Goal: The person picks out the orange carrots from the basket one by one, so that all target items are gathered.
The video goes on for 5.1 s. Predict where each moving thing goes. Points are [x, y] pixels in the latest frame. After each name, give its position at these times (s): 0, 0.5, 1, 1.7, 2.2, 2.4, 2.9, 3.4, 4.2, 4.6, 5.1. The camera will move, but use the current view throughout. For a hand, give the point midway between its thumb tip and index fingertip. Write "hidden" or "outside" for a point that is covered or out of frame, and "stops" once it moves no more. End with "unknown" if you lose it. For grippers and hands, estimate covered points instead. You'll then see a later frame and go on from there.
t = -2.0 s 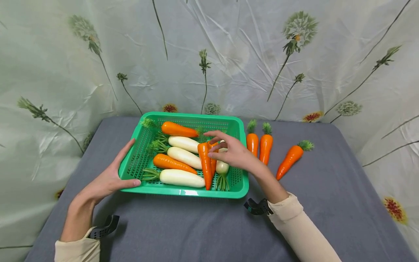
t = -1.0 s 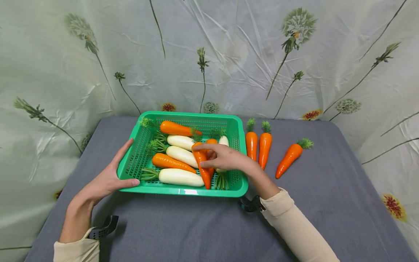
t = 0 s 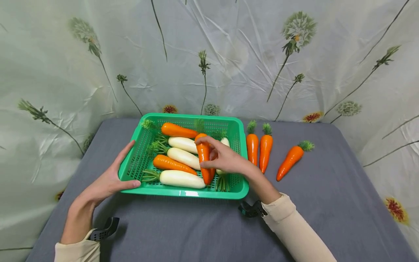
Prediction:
orange carrot: [204, 155] [206, 147] [215, 140] [242, 135] [265, 134] [273, 135] [286, 143] [298, 151] [299, 160] [294, 160] [290, 158]
orange carrot: [291, 161] [291, 161] [291, 161] [291, 161] [291, 161] [291, 161] [291, 161] [291, 161] [291, 161] [281, 157] [278, 156]
right hand: [195, 154] [199, 146] [210, 138] [240, 134] [264, 133] [272, 134] [287, 141] [299, 149] [299, 156] [293, 156] [292, 154]

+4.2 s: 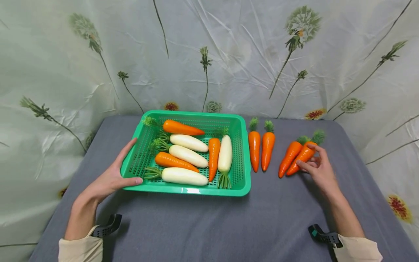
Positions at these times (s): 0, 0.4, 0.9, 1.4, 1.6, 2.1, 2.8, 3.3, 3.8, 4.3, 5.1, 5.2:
orange carrot: [302, 157] [297, 158] [293, 155] stops
orange carrot: [289, 157] [285, 154] [282, 153] [279, 153] stops
right hand: [301, 154] [295, 154] [295, 151] [292, 153] [293, 152] [296, 150] [299, 148] [278, 140] [257, 142] [242, 141] [215, 142] [214, 142]

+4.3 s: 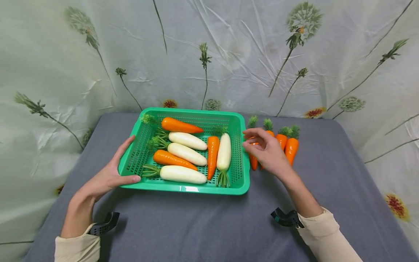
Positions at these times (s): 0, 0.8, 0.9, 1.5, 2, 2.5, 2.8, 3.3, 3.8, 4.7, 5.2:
orange carrot: [213, 155] [213, 155] [213, 155] [212, 155] [211, 159] [209, 157] [203, 150] [208, 141] [211, 133] [240, 127] [254, 130]
right hand: [242, 139] [214, 140] [213, 140] [209, 146] [203, 153] [199, 153] [196, 148] [201, 135] [205, 128] [238, 121] [254, 123]

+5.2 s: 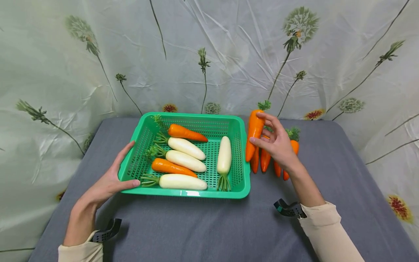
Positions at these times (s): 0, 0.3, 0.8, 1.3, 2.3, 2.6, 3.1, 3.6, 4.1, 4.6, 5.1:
orange carrot: [254, 133] [261, 134] [270, 139] [282, 145] [299, 152] [302, 154] stops
right hand: [253, 127] [262, 128] [270, 132] [283, 139] [299, 146] [302, 147] [302, 150] [302, 150] [305, 149] [297, 141] [271, 135]

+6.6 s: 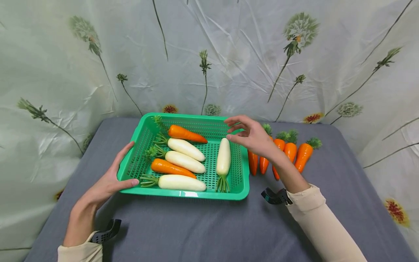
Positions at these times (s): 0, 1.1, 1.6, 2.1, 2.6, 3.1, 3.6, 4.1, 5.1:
orange carrot: [186, 135] [186, 135] [186, 135] [186, 135] [186, 134] [189, 138] [189, 141] [190, 137] [216, 117]
right hand: [225, 129] [196, 122] [189, 131] [185, 133] [186, 137] [188, 142] [188, 147] [191, 142] [213, 124]

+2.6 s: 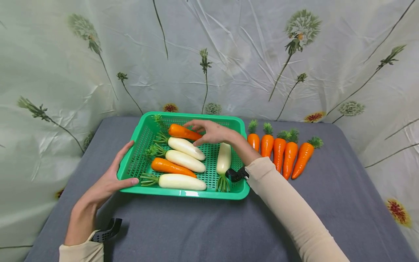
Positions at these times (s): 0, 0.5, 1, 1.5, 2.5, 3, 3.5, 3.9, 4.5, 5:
orange carrot: [186, 133] [189, 137] [189, 140] [190, 136] [216, 116] [232, 114] [247, 116] [256, 118] [270, 124] [285, 131]
right hand: [186, 136] [188, 142] [189, 146] [191, 141] [213, 123] [229, 121] [244, 122] [253, 124] [266, 129] [282, 136]

